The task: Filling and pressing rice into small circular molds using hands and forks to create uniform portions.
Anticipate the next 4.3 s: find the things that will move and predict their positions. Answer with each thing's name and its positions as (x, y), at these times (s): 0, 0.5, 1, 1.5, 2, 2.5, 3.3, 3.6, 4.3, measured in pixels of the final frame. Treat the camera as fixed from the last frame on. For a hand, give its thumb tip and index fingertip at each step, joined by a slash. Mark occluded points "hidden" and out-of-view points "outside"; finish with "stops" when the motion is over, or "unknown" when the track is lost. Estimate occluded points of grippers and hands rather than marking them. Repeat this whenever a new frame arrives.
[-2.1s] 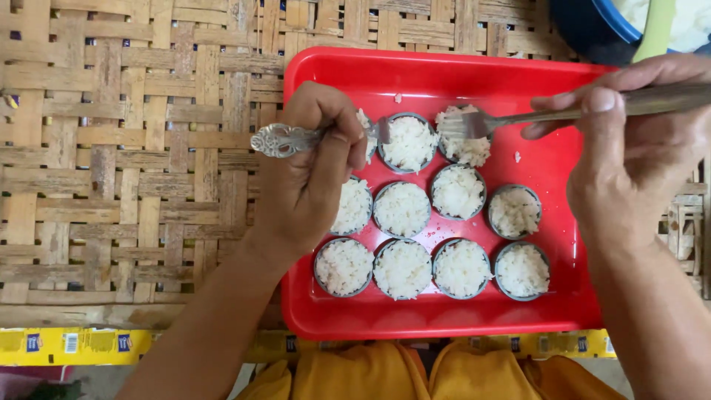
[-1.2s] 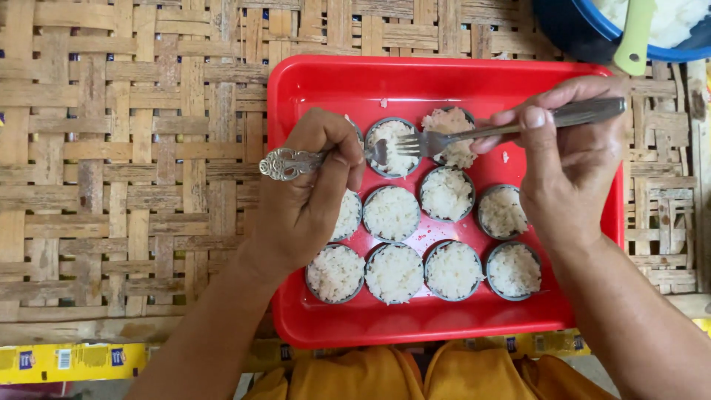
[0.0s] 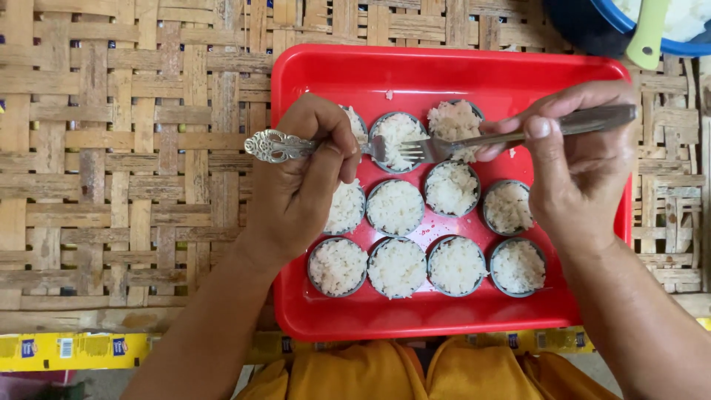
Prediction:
metal fork with ornate handle: (315, 147) (331, 115) (427, 100) (426, 108) (424, 111) (417, 108) (413, 105) (413, 103) (431, 109)
metal fork with plain straight handle: (517, 136) (577, 104) (631, 143) (587, 121) (586, 117) (581, 114) (565, 120) (636, 120) (617, 141)
left hand: (337, 151)/(348, 147) (359, 112)/(371, 113) (444, 107)/(463, 110) (443, 117)/(461, 120) (440, 122)/(454, 123) (435, 116)/(450, 120) (433, 111)/(456, 112) (429, 110)/(451, 111) (449, 114)/(469, 117)
right hand: (534, 119)/(560, 106) (606, 80)/(639, 72) (668, 118)/(689, 112) (605, 107)/(634, 100) (613, 97)/(645, 91) (603, 98)/(637, 86) (582, 108)/(612, 100) (673, 98)/(708, 89) (629, 123)/(674, 117)

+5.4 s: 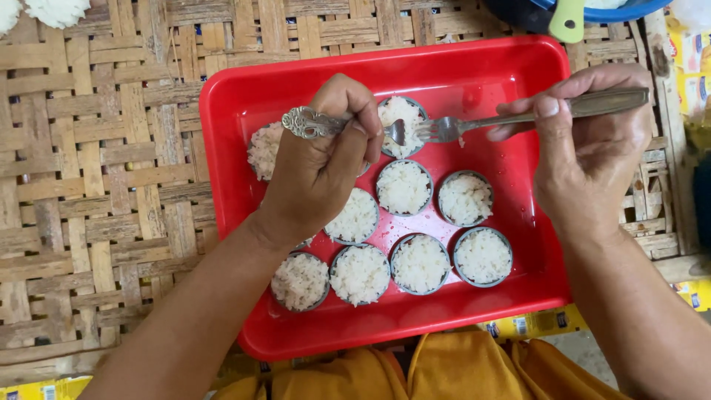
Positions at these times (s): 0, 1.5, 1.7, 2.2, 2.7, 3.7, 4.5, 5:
metal fork with ornate handle: (341, 127) (333, 131) (330, 129) (327, 126) (326, 124) (318, 123) (324, 127) (284, 123)
metal fork with plain straight handle: (528, 117) (544, 121) (525, 124) (522, 124) (521, 115) (495, 118) (478, 107) (468, 124)
left hand: (361, 132)/(376, 130) (355, 137)/(369, 136) (356, 127)/(364, 128) (352, 124)/(360, 124) (347, 123)/(360, 125) (335, 124)/(351, 124) (344, 128)/(357, 130) (304, 120)/(308, 116)
right hand: (543, 100)/(574, 89) (567, 94)/(591, 85) (542, 102)/(570, 95) (533, 104)/(565, 95) (539, 94)/(568, 86) (510, 105)/(536, 91) (487, 102)/(508, 91) (475, 117)/(492, 114)

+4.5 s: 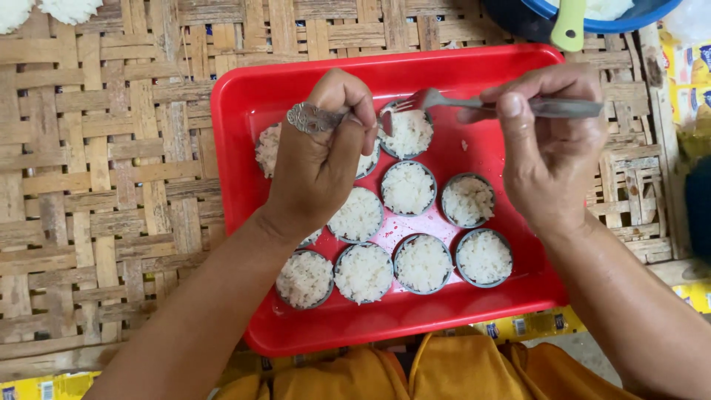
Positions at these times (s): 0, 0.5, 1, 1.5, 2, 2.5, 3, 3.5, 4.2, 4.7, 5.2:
metal fork with ornate handle: (339, 120) (300, 115) (293, 109) (326, 121) (308, 116) (329, 185) (331, 192) (327, 183) (350, 195) (349, 197) (343, 199)
metal fork with plain straight handle: (494, 106) (483, 122) (481, 133) (476, 135) (527, 119) (547, 176) (508, 181) (508, 191) (548, 174) (529, 186) (544, 172)
left hand: (359, 122)/(373, 124) (319, 112)/(326, 108) (309, 102)/(317, 101) (345, 126)/(361, 125) (332, 115)/(343, 112) (348, 190)/(365, 188) (349, 197)/(369, 197) (346, 188)/(360, 185) (366, 201)/(384, 198) (366, 203)/(380, 202) (358, 207)/(376, 204)
right hand: (504, 100)/(526, 90) (491, 116)/(508, 113) (494, 130)/(507, 116) (483, 130)/(497, 119) (562, 105)/(571, 93) (575, 157)/(593, 147) (529, 168)/(542, 157) (529, 177)/(536, 168) (571, 154)/(587, 147) (550, 166)/(559, 160) (570, 153)/(582, 143)

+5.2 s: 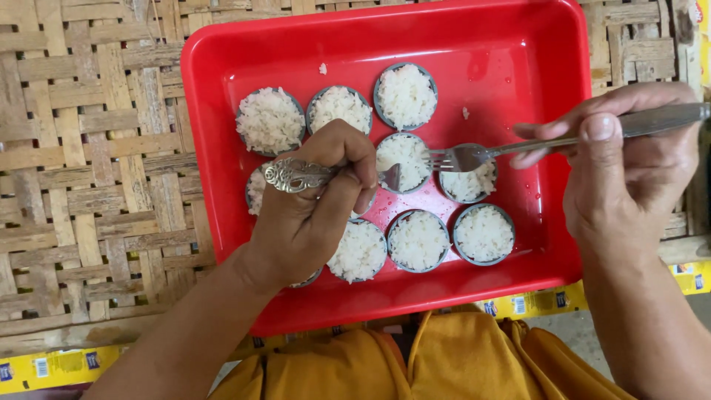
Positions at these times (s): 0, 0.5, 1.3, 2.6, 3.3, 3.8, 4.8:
metal fork with ornate handle: (332, 176) (335, 174) (317, 160) (322, 156) (305, 148) (312, 161) (348, 222)
metal fork with plain straight handle: (567, 140) (558, 149) (545, 163) (549, 166) (542, 173) (519, 177) (362, 199)
left hand: (351, 184)/(370, 182) (354, 183)/(374, 181) (338, 166)/(354, 161) (342, 166)/(362, 166) (329, 154)/(341, 148) (335, 166)/(347, 164) (377, 201)/(394, 180)
right hand: (601, 118)/(618, 105) (593, 129)/(608, 115) (580, 146)/(596, 127) (582, 153)/(596, 133) (580, 162)/(594, 137) (544, 165)/(555, 147) (475, 89)/(465, 35)

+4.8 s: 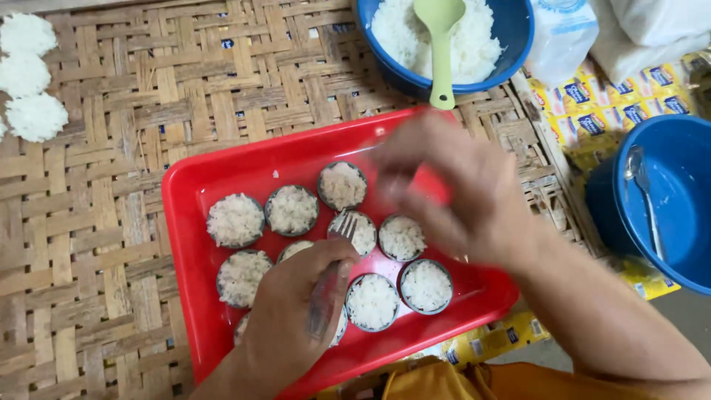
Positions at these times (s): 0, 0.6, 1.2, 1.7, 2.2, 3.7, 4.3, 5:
metal fork with ornate handle: (322, 294) (309, 279) (304, 251) (309, 252) (313, 252) (388, 251) (374, 251) (368, 253)
metal fork with plain straight handle: (331, 274) (318, 262) (301, 236) (305, 236) (309, 239) (509, 220) (505, 222) (500, 226)
small clump of white rice: hidden hidden hidden (437, 185) (417, 234) hidden hidden hidden
left hand: (344, 275)/(353, 257) (351, 251)/(358, 242) (334, 233)/(345, 230) (337, 232)/(350, 230) (339, 236)/(352, 236) (409, 252)/(418, 234) (391, 252)/(398, 237) (384, 256)/(391, 241)
right hand: (393, 189)/(377, 161) (448, 65)/(450, 49) (451, 73)/(452, 59) (455, 194)/(429, 183) (426, 235)/(426, 226) (530, 204)/(544, 199) (517, 204)/(536, 199) (511, 212)/(529, 206)

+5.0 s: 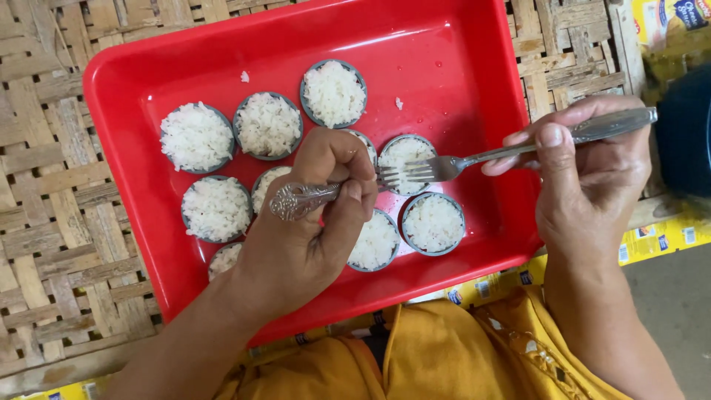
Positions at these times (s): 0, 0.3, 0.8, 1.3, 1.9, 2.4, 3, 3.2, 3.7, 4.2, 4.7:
metal fork with ornate handle: (336, 191) (326, 191) (356, 195) (354, 193) (355, 198) (346, 196) (343, 190) (341, 189) (333, 193) (328, 189) (286, 182)
metal fork with plain straight handle: (527, 147) (568, 152) (563, 173) (545, 206) (507, 229) (534, 218) (552, 187) (542, 178) (538, 175) (531, 163) (505, 165)
left hand: (360, 195)/(369, 174) (354, 190)/(359, 174) (384, 195)/(392, 178) (383, 192)/(389, 177) (382, 196)/(392, 176) (373, 196)/(380, 175) (370, 193)/(374, 173) (366, 189)/(372, 173) (361, 186)/(367, 171) (355, 190)/(359, 169) (313, 171)/(311, 154)
right hand: (546, 127)/(575, 118) (617, 127)/(640, 120) (575, 146)/(611, 147) (545, 186)/(587, 186) (502, 227)/(531, 215) (528, 205)/(569, 196) (570, 169)/(595, 165) (558, 159)/(585, 154) (552, 158)/(578, 155) (544, 146)/(570, 140) (509, 152)/(537, 144)

